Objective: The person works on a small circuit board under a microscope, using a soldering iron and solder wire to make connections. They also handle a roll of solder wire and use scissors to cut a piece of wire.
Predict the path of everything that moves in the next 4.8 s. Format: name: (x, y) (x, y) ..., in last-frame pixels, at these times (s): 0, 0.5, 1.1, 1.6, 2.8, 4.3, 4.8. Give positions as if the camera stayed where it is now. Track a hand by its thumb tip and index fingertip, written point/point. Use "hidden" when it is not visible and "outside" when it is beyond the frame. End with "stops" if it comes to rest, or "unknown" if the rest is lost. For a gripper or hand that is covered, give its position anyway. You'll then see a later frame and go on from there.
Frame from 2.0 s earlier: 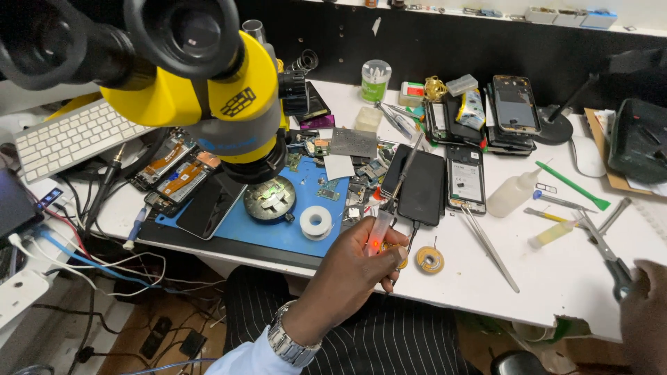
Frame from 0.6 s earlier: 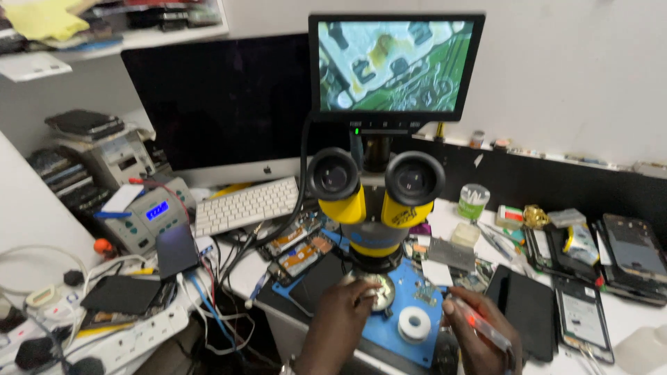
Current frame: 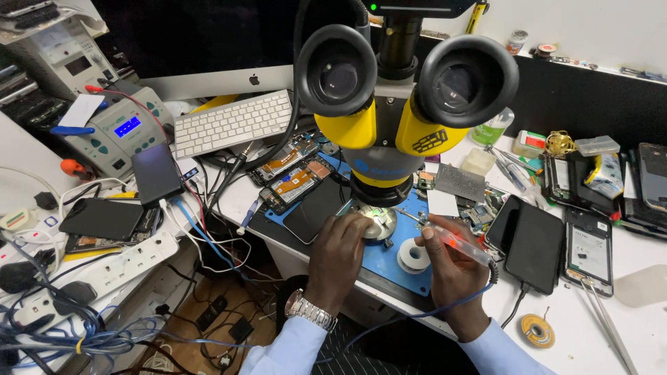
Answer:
right hand: (427, 232)/(430, 219) (428, 229)/(435, 226) (426, 228)/(430, 231) stops

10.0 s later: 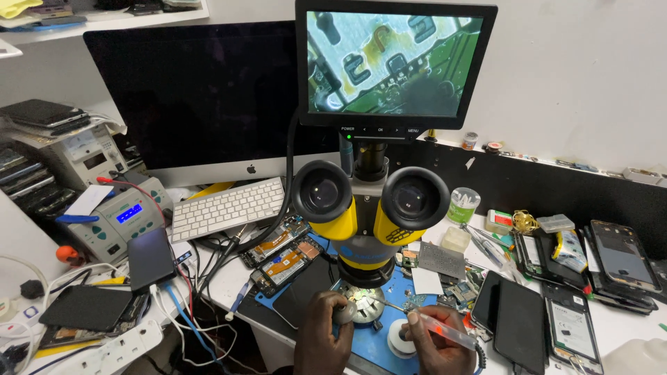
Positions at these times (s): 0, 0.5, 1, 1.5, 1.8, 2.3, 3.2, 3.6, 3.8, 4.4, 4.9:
soldering iron with clear handle: (436, 326) (550, 336) (571, 368) (535, 352) (492, 318) (449, 316) (443, 324) stops
white solder wire spool: (400, 336) (400, 336) hidden hidden hidden (376, 333) (342, 310) hidden hidden hidden hidden
small round desoldering wick spool: (344, 312) (444, 358) (462, 351) (460, 351) (460, 351) hidden hidden hidden hidden hidden hidden
left hand: (351, 313)/(350, 302) (435, 365)/(442, 350) (457, 361)/(450, 322) (439, 325)/(436, 322) (433, 325)/(436, 315) (400, 312)/(399, 318) (353, 301)/(353, 296) (353, 298)/(352, 304) stops
right hand: (413, 310)/(416, 312) (520, 315)/(534, 304) (542, 349)/(556, 338) (510, 339)/(516, 322) (471, 310)/(471, 290) (427, 306)/(440, 292) (422, 314)/(426, 311) (425, 313)/(427, 311) (426, 312)/(427, 311) (421, 310)/(422, 308) (420, 314)/(421, 312)

